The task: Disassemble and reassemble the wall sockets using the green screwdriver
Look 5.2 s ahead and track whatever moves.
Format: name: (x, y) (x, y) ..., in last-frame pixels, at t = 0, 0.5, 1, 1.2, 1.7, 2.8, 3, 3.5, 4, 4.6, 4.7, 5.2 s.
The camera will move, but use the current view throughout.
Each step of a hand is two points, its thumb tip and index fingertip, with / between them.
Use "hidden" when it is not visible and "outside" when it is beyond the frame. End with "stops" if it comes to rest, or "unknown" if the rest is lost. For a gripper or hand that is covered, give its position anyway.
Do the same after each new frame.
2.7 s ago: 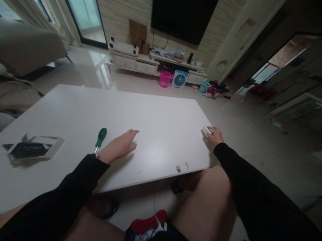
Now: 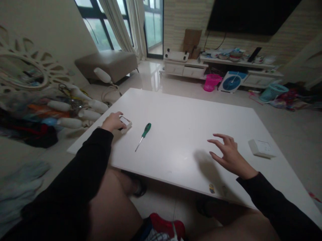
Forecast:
open cream socket back box: (125, 124) (173, 141) (183, 155) (183, 154) (186, 152) stops
white square faceplate frame: (114, 125) (114, 125) (114, 125) (114, 125) (114, 125) (173, 133) (171, 132) (170, 135) (168, 132) (173, 130) stops
left hand: (126, 127)/(122, 115) (169, 146)/(176, 137) (180, 159)/(190, 149) (181, 160)/(192, 148) (182, 158)/(189, 140) (164, 129)/(165, 130) (162, 129)/(163, 131) (160, 133)/(159, 134) (159, 132)/(157, 132) (179, 153)/(174, 150) (179, 152)/(174, 151) (180, 151)/(175, 150)
right hand: (211, 151)/(207, 142) (205, 154)/(201, 147) (201, 157)/(197, 151) (201, 158)/(197, 151) (202, 157)/(197, 151) (198, 165)/(196, 164) (199, 166)/(196, 165) (199, 169)/(197, 168) (198, 170)/(196, 169) stops

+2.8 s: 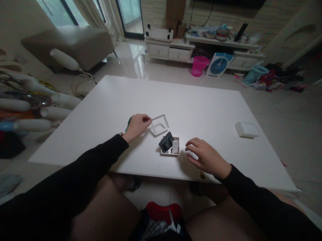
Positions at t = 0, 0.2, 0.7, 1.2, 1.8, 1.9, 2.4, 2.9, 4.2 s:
dark grey socket module: (166, 142) (166, 142) (166, 142) (166, 142) (168, 141) (168, 141) (168, 141) (163, 128) (184, 145)
left hand: (150, 121)/(151, 122) (148, 121)/(149, 123) (146, 125)/(146, 127) (145, 125)/(143, 125) (168, 145)/(163, 143) (168, 144)/(163, 143) (168, 143)/(164, 143) (160, 126)/(158, 129) (178, 153)/(179, 149)
right hand: (188, 155)/(186, 155) (188, 156)/(186, 156) (189, 158)/(186, 159) (188, 159)/(186, 159) (187, 160)/(185, 159) (187, 160)/(185, 160) (187, 161)/(184, 160) (187, 160)/(184, 160) (184, 146)/(184, 143)

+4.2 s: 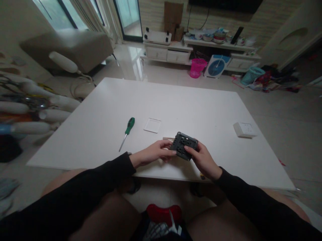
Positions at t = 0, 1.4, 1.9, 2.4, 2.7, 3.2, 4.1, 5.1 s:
dark grey socket module: (184, 146) (176, 155) (177, 153) (177, 153) (177, 153) (177, 153) (177, 153) (190, 132)
left hand: (178, 154)/(178, 150) (176, 149)/(178, 149) (172, 157)/(180, 143) (174, 157)/(181, 143) (175, 157)/(180, 143) (175, 157)/(181, 143) (174, 157)/(181, 143) (170, 138)/(169, 133)
right hand: (183, 146)/(184, 143) (179, 150)/(174, 153) (181, 155)/(176, 151) (181, 156)/(176, 150) (180, 156)/(176, 149) (180, 155)/(175, 148) (179, 156)/(175, 149) (189, 141)/(191, 125)

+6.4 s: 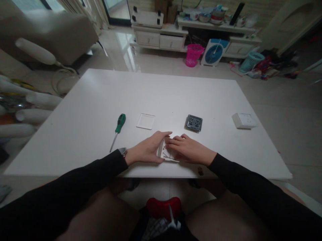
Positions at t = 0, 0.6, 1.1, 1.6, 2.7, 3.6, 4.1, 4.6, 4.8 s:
open cream socket back box: (167, 151) (168, 150) (168, 146) (168, 146) (170, 138) (161, 126) (165, 136) (166, 142) (166, 142)
small white switch covers: hidden (174, 149) (188, 135) (186, 140) (195, 137) stops
small metal screws: (166, 155) (170, 153) (173, 151) (173, 151) hidden (176, 137) (182, 133) (185, 136) (185, 136)
left hand: (163, 159)/(172, 134) (163, 158)/(172, 134) (162, 155)/(170, 132) (163, 156)/(170, 134) (162, 144)/(173, 135) (159, 136)/(156, 117) (163, 146)/(160, 127) (161, 157)/(165, 132) (147, 128)/(146, 120)
right hand: (175, 154)/(168, 149) (174, 149)/(174, 150) (189, 135)/(188, 133) (190, 143)/(188, 139) (181, 132)/(175, 140) (178, 136)/(176, 136) (185, 136)/(181, 138) (190, 135)/(187, 134) (189, 141)/(187, 141)

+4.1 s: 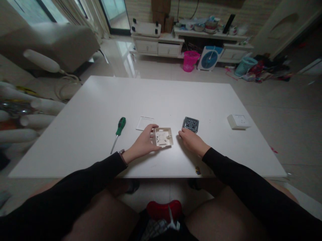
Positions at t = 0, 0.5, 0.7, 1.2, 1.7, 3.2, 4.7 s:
dark grey socket module: (190, 125) (190, 125) (190, 125) (191, 125) (189, 125) (178, 147) (164, 158)
left hand: (161, 147)/(159, 129) (160, 158)/(163, 134) (146, 130)/(145, 122) (147, 134)/(150, 133) (146, 134)/(154, 130) (164, 163)/(169, 147) (169, 172)/(174, 165)
right hand: (183, 137)/(179, 139) (188, 136)/(184, 135) (187, 142)/(185, 142) (195, 135)/(193, 129) (190, 131)/(189, 121) (175, 168)/(179, 135) (171, 185)/(171, 144)

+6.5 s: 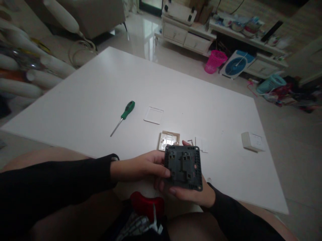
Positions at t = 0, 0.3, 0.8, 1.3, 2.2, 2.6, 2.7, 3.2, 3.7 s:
dark grey socket module: (183, 167) (192, 160) (179, 145) (184, 143) (180, 154) (175, 171) (174, 170) (168, 170) (170, 159)
left hand: (173, 177)/(175, 177) (172, 162)/(177, 154) (161, 155)/(171, 132) (161, 152)/(172, 134) (168, 162)/(181, 145) (175, 170)/(178, 167) (174, 175)/(176, 168) (174, 174)/(177, 167) (171, 159)/(173, 150)
right hand: (166, 195)/(171, 152) (175, 172)/(191, 140) (177, 153)/(178, 134) (178, 155)/(189, 132) (177, 167)/(186, 142) (178, 188)/(174, 152) (181, 184)/(179, 148) (179, 176)/(181, 169) (180, 155)/(180, 152)

